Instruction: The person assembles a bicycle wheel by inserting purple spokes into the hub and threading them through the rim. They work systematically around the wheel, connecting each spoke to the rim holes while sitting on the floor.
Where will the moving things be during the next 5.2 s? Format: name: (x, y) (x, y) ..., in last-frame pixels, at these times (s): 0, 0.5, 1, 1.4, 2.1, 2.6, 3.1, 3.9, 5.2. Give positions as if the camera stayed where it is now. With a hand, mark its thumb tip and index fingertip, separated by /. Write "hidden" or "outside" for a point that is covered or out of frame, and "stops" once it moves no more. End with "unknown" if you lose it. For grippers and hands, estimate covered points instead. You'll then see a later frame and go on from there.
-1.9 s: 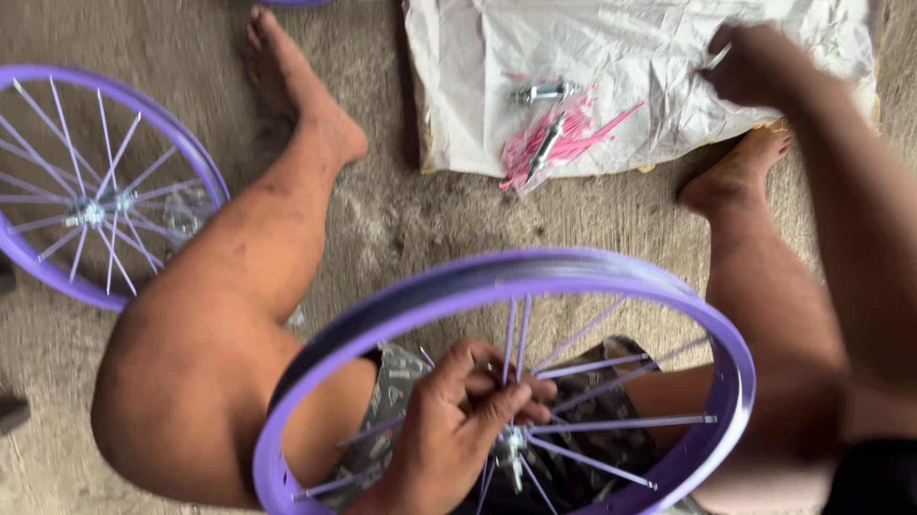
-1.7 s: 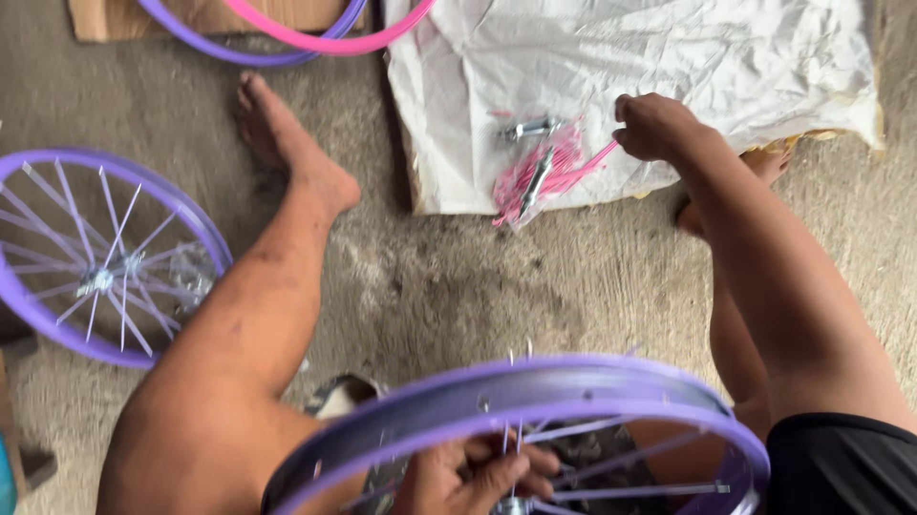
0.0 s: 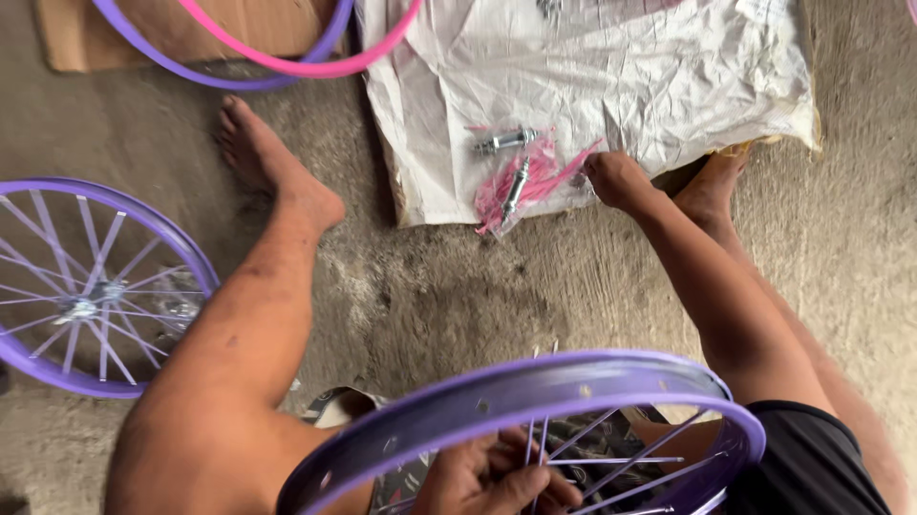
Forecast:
partly laced purple bicycle wheel: (523, 458) (539, 471) outside outside (536, 464) (560, 501) (566, 501) (557, 489) (565, 490)
small silver spoke nipple: hidden hidden hidden hidden hidden hidden (720, 383) (667, 341) hidden
left hand: (495, 346)/(491, 328) (545, 436)/(543, 431) (628, 513)/(628, 499) outside/(634, 514) (571, 456)/(559, 444) (580, 463)/(572, 451) (604, 458)/(620, 444) (597, 426)/(608, 404) (610, 437)/(622, 416)
right hand: (570, 158)/(578, 168) (589, 139)/(591, 153) (729, 303)/(687, 286) (908, 358)/(876, 294) (698, 337)/(675, 290) (706, 378)/(699, 364) (747, 397)/(741, 393) (707, 352)/(692, 344) (713, 362)/(705, 359)

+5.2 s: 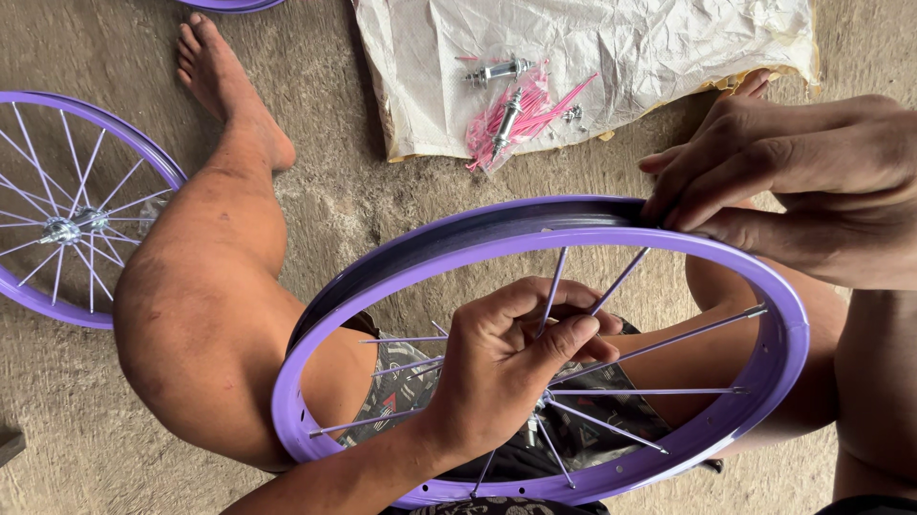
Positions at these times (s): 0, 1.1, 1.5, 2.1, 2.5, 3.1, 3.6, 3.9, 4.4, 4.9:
right hand: (691, 225)/(684, 221) (699, 232)/(674, 212) (728, 255)/(703, 230) (727, 249)/(716, 228) (725, 251)/(713, 222) (717, 233)/(679, 216) (720, 229)/(680, 219) (713, 226)/(678, 206) (712, 227)/(674, 213) (710, 211)/(675, 201)

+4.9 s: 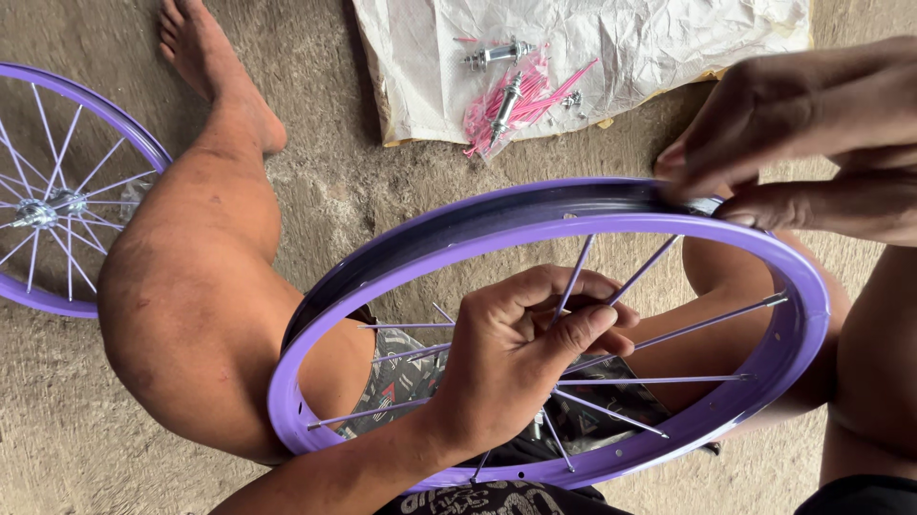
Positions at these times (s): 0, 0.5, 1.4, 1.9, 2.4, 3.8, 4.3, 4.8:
left hand: (602, 313)/(617, 298) (601, 316)/(615, 294) (617, 306)/(616, 282) (615, 311)/(613, 288) (616, 312)/(614, 294) (615, 307)/(610, 289) (615, 302)/(612, 285) (615, 299)/(611, 284)
right hand: (727, 207)/(692, 196) (702, 337)/(688, 291) (707, 232)/(660, 236) (705, 235)/(665, 238) (701, 237)/(661, 248) (689, 236)/(671, 208) (688, 234)/(665, 221) (698, 245)/(670, 226)

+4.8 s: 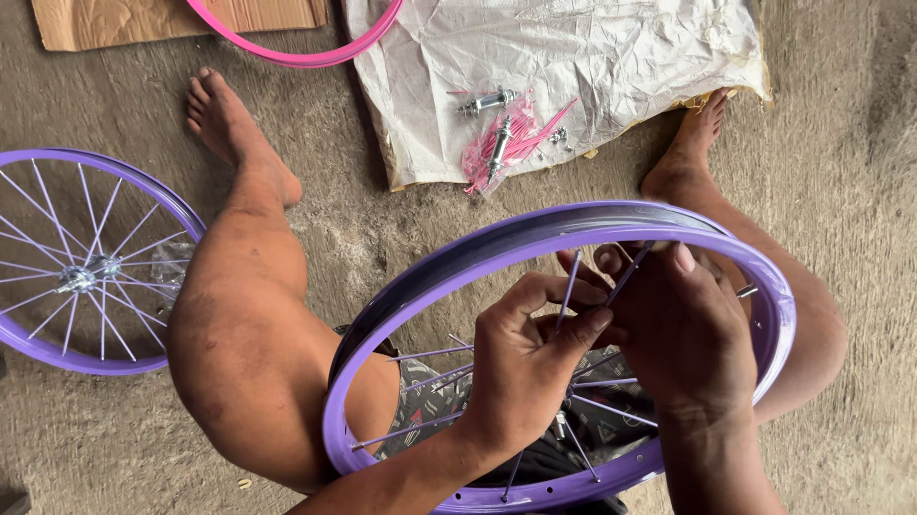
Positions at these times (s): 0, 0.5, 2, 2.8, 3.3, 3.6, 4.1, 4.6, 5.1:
partly laced purple bicycle wheel: (559, 362) (560, 360) (538, 357) (549, 350) (548, 352) (543, 352) (542, 355) (543, 359) (557, 352)
small silver spoke nipple: hidden hidden (617, 234) (632, 231) (628, 239) (621, 241) (620, 246) (623, 251) (648, 243)
left hand: (608, 318)/(602, 304) (607, 318)/(603, 305) (522, 314)/(550, 311) (471, 345)/(503, 346) (440, 362)/(499, 362) (435, 358)/(496, 370) (439, 341)/(495, 374) (442, 334)/(495, 379) (462, 388)/(470, 373)
right hand: (671, 263)/(646, 250) (671, 255)/(639, 240) (609, 372)/(604, 349) (518, 382)/(515, 358) (520, 391)/(507, 361) (513, 403)/(504, 365) (511, 404)/(506, 375) (514, 406)/(513, 382) (518, 384)/(510, 353)

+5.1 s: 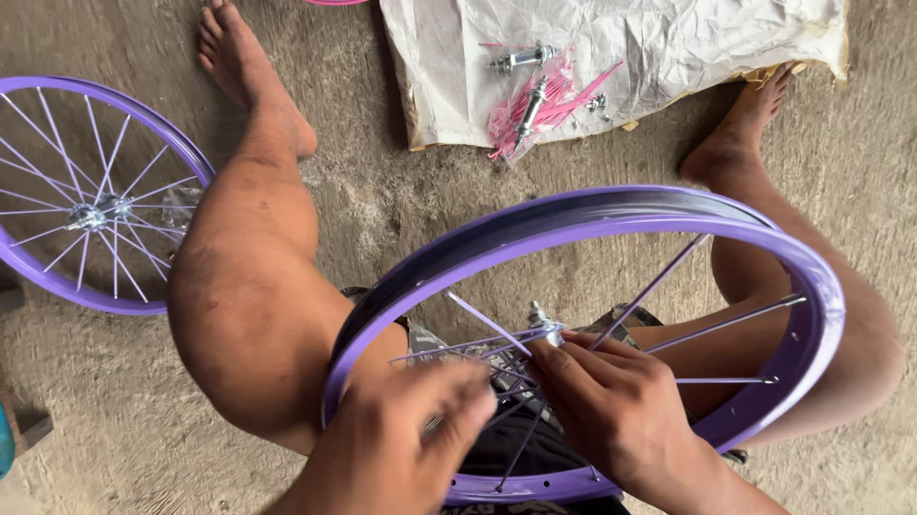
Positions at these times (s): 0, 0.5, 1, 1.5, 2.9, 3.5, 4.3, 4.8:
small silver spoke nipple: (701, 239) (684, 231) (681, 238) (670, 247) (667, 233) (691, 211) (683, 212) (681, 211)
left hand: (476, 379)/(485, 360) (516, 368)/(468, 363) (510, 364)/(476, 365) (500, 381)/(469, 374) (441, 368)/(419, 337) (480, 317)/(480, 269) (526, 348)/(505, 332) (543, 346)/(524, 315)
right hand: (534, 375)/(530, 343) (545, 395)/(536, 366) (544, 396)/(532, 367) (540, 417)/(529, 380) (517, 372)/(526, 349) (531, 360)/(531, 340) (535, 360)/(534, 342) (545, 353)/(542, 339)

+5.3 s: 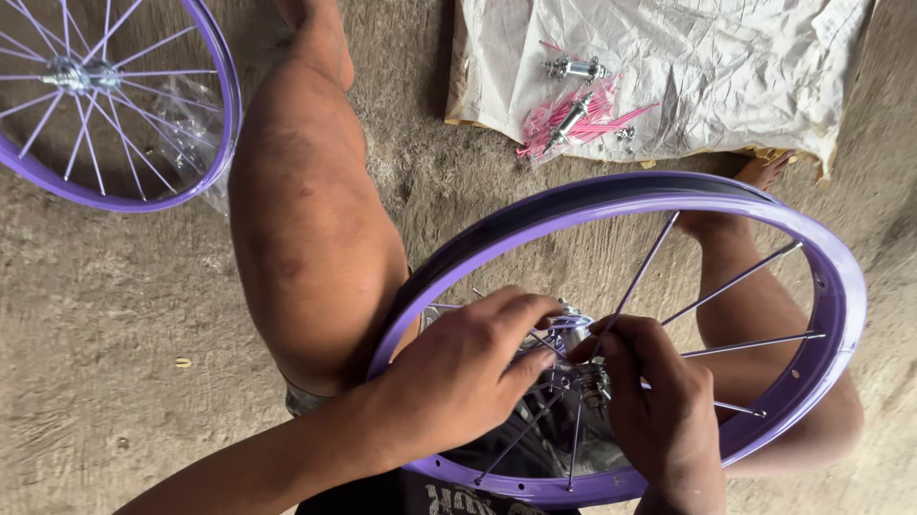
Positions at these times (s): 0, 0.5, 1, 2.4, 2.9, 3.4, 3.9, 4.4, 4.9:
partly laced purple bicycle wheel: (613, 343) (616, 344) (609, 344) (612, 365) (621, 361) (647, 356) (644, 362) (645, 358) (639, 356)
left hand: (554, 362)/(556, 312) (585, 343)/(584, 275) (603, 287)/(623, 288) (557, 317)/(580, 310) (584, 309)/(600, 295) (626, 304)/(644, 291) (625, 271)/(645, 269) (632, 265)/(650, 270) (626, 263)/(643, 261)
right hand: (610, 338)/(604, 327) (611, 345)/(614, 318) (595, 342)/(601, 316) (692, 139)/(690, 118) (619, 148)/(622, 149) (707, 103)/(713, 89) (691, 209)/(680, 179) (685, 199)/(661, 178) (679, 200)/(655, 182)

